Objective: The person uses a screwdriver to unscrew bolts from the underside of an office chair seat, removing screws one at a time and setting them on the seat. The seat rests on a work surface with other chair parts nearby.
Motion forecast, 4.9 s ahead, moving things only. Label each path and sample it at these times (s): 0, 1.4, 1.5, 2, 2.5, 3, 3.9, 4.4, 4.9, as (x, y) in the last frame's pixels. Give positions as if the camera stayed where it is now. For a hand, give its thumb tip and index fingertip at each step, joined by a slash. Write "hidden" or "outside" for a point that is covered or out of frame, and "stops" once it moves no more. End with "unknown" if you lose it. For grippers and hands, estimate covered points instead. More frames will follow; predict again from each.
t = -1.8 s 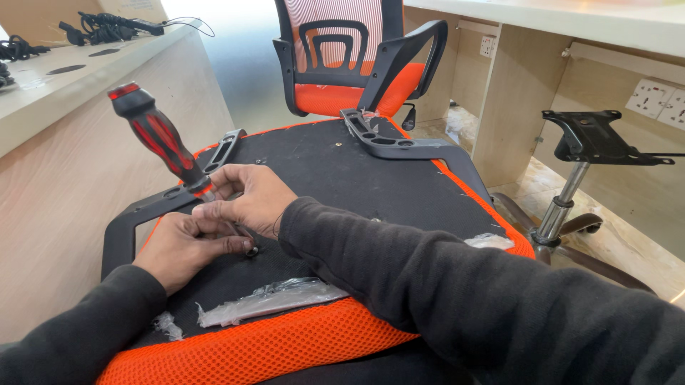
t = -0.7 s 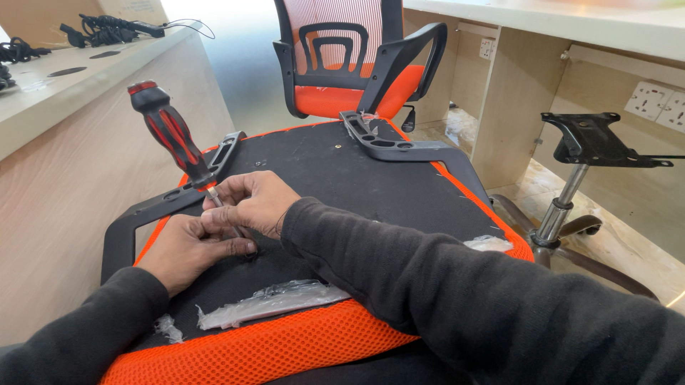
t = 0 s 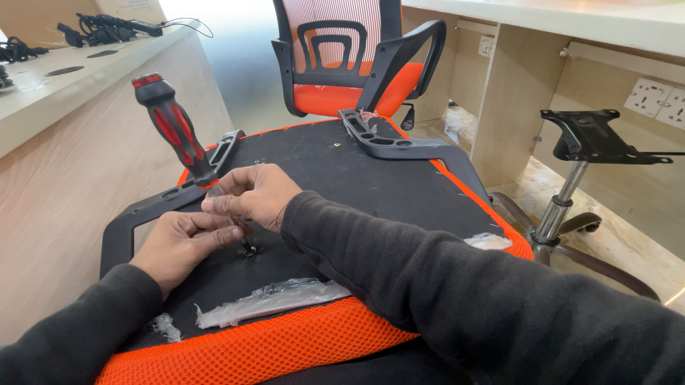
red and black screwdriver: (196, 163) (203, 160) (198, 161) (201, 160) (211, 159) (203, 161) stops
left hand: (236, 233)/(245, 229) (243, 237)/(247, 239) (242, 237)/(246, 236) (247, 242)/(244, 240) (246, 245)/(248, 243) (248, 242)/(245, 235) (244, 241)/(245, 238) (242, 239)/(245, 238) (242, 239)/(244, 231)

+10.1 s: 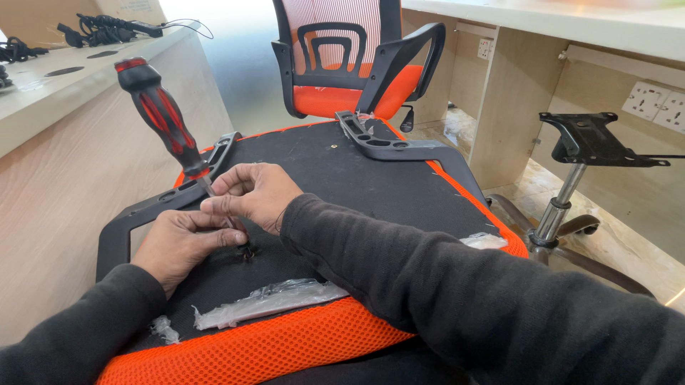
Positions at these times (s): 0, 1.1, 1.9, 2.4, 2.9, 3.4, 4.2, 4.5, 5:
left hand: (239, 237)/(237, 239) (235, 234)/(238, 234) (236, 233)/(246, 232) (237, 233)/(243, 225) (236, 235)/(234, 236) (235, 231)/(236, 230) (235, 228)/(246, 226) (235, 232)/(238, 233) (234, 234)/(236, 234)
right hand: (210, 204)/(218, 195) (203, 201)/(207, 193) (215, 187)/(209, 196) (207, 192)/(204, 194) (204, 199)/(209, 194) (198, 203)/(200, 200) (209, 186)/(199, 200) (202, 198)/(205, 193) (199, 199)/(203, 190)

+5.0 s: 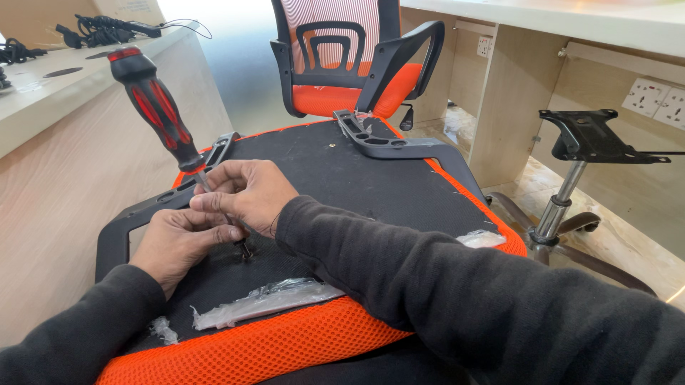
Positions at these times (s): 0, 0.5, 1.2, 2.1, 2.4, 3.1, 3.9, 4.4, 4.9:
red and black screwdriver: (185, 151) (181, 150) (189, 148) (201, 146) (203, 157) (229, 227) (223, 227) stops
dark metal bolt: (244, 247) (242, 244) (243, 247) (245, 251) (256, 260) (201, 198) (197, 190) (203, 193) (209, 196)
dark metal bolt: hidden hidden hidden hidden hidden hidden (195, 225) (212, 206) (238, 234)
left hand: (233, 233)/(235, 233) (227, 228)/(235, 229) (232, 232)/(236, 233) (237, 236)/(236, 234) (254, 254)/(254, 252) (188, 190)/(205, 215) (181, 177)/(219, 180) (180, 177)/(192, 187) (208, 200)/(199, 198)
right hand: (197, 199)/(201, 189) (200, 194)/(202, 195) (202, 191)/(204, 191) (202, 172)/(211, 151) (214, 167)/(200, 176) (250, 227)/(244, 217) (200, 245)/(204, 222) (211, 219)/(218, 215) (239, 244)/(228, 237)

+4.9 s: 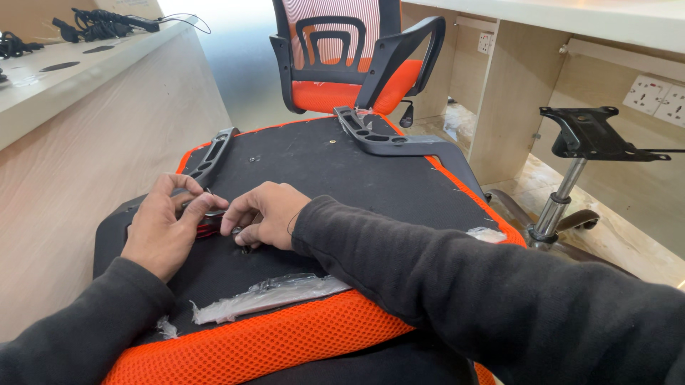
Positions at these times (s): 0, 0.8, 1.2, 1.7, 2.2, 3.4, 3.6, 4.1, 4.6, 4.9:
dark metal bolt: (237, 231) (237, 233) (238, 237) (240, 234) (244, 232) (216, 251) (220, 243) (237, 229) (238, 233) (237, 236)
left hand: (206, 197)/(198, 195) (213, 200)/(223, 195) stops
right hand: (238, 241)/(227, 234) (232, 257)/(245, 240) (233, 260)/(249, 245) (231, 266)/(247, 243) (229, 260)/(242, 247) (229, 254)/(231, 246) (234, 249)/(225, 235) (241, 242)/(245, 236) (242, 248)/(241, 242) (239, 253)/(247, 241)

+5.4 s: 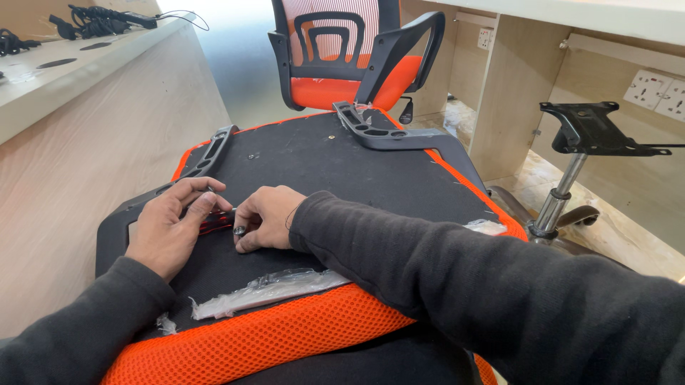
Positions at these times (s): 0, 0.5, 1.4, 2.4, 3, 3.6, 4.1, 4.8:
dark metal bolt: (239, 231) (240, 232) (237, 234) (237, 235) (241, 241) (244, 247) stops

